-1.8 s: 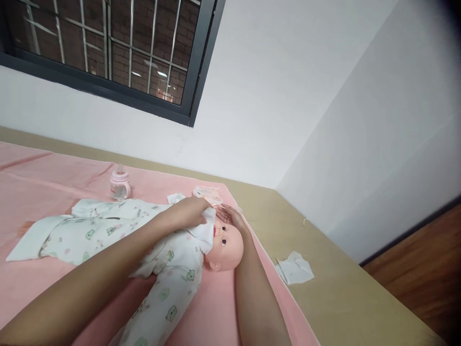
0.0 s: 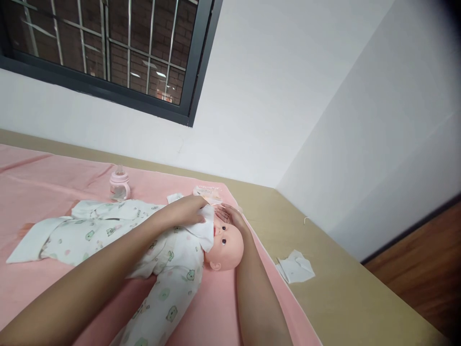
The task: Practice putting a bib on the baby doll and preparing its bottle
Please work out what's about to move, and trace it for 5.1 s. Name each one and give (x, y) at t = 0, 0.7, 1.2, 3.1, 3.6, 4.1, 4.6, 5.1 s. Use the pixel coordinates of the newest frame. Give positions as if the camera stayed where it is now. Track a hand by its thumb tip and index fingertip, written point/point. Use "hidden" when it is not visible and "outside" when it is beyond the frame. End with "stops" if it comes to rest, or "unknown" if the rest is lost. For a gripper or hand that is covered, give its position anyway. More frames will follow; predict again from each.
baby bottle with pink handles: (120, 185) (120, 185) (120, 185) (119, 184) (128, 179) (139, 172) (192, 204) (186, 199)
clear bottle cap: hidden hidden hidden hidden (235, 207) (237, 196) (218, 183) (222, 181)
white tissue: (205, 227) (202, 197) (203, 195) (206, 193) (206, 194) (206, 194) hidden hidden
left hand: (200, 219)/(200, 219) (205, 192)/(210, 192) (202, 191)/(206, 192) (122, 188)/(122, 180) unknown
right hand: (224, 205)/(223, 204) (222, 187)/(216, 178) (208, 193)/(209, 192) (215, 193)/(215, 188) (234, 208)/(236, 200) (242, 190)/(238, 194) (216, 181)/(217, 169) (220, 177)/(222, 169)

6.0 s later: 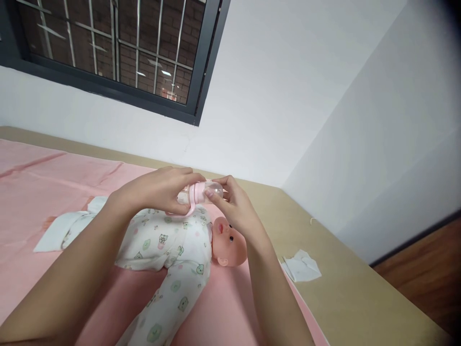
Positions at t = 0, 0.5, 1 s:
left hand: (185, 203)/(203, 189) (181, 202)/(198, 189) (181, 199)/(193, 189)
right hand: (206, 189)/(212, 187) (202, 197)/(210, 189) (200, 198)/(209, 188)

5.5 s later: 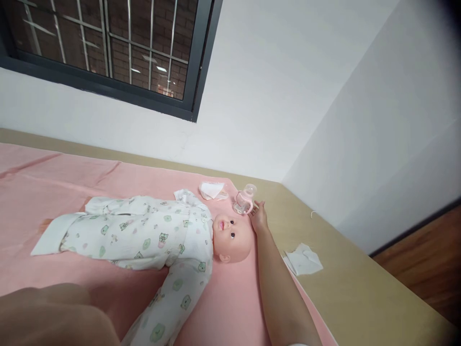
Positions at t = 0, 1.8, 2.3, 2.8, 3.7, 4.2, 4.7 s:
baby bottle with pink handles: (244, 201) (243, 201) (220, 182) (202, 186) (196, 189) (196, 183) (170, 175)
clear bottle cap: (250, 191) (249, 191) (240, 175) (222, 178) (219, 184) (223, 177) (245, 188)
right hand: (263, 201)/(253, 200) (243, 191)/(251, 182) (233, 175)/(240, 164) (209, 183)/(221, 167) (209, 185)/(212, 170) (218, 178)/(222, 166) (242, 188)/(245, 179)

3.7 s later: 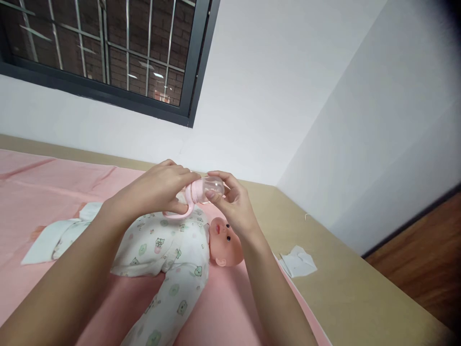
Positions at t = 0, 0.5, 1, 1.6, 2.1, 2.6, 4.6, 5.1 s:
baby bottle with pink handles: (192, 193) (192, 188) (167, 179) (148, 176) (141, 186) (139, 187) (152, 194) (152, 194)
clear bottle cap: (213, 188) (217, 182) (240, 192) (238, 207) (238, 208) (239, 208) (244, 213) (244, 213)
baby doll in printed pajamas: (156, 243) (156, 243) (156, 243) (156, 243) (156, 243) (156, 243) (167, 250) (164, 246)
left hand: (180, 198)/(190, 192) (179, 196)/(190, 189) (162, 186)/(169, 178) (152, 184)/(148, 172) (141, 192)/(141, 179) (139, 193)/(137, 179) (235, 210)/(235, 227) (237, 210)/(237, 228)
right hand: (205, 190)/(207, 175) (213, 182)/(216, 171) (237, 192)/(240, 183) (237, 205)/(242, 199) (238, 205)/(242, 204) (238, 205)/(242, 204) unknown

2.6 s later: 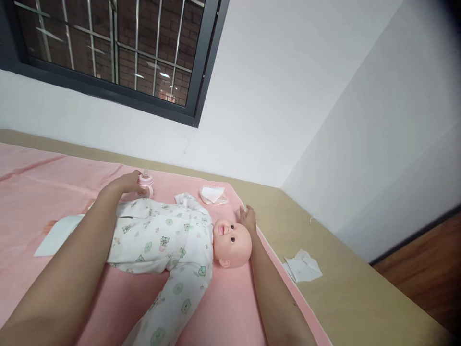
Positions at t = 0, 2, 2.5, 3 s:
baby bottle with pink handles: (145, 185) (159, 193) stops
baby doll in printed pajamas: (160, 237) (172, 248) (169, 245) (158, 240)
left hand: (145, 191)/(143, 177) (240, 212)/(240, 229) (241, 211)/(241, 229) (191, 168)/(192, 164)

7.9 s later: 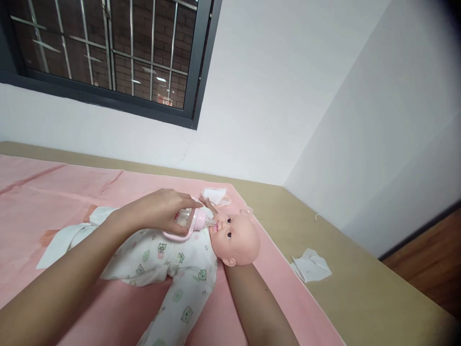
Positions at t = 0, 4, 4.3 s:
baby bottle with pink handles: (192, 219) (149, 192) (149, 192)
left hand: (181, 226)/(202, 209) (242, 219)/(233, 226) unknown

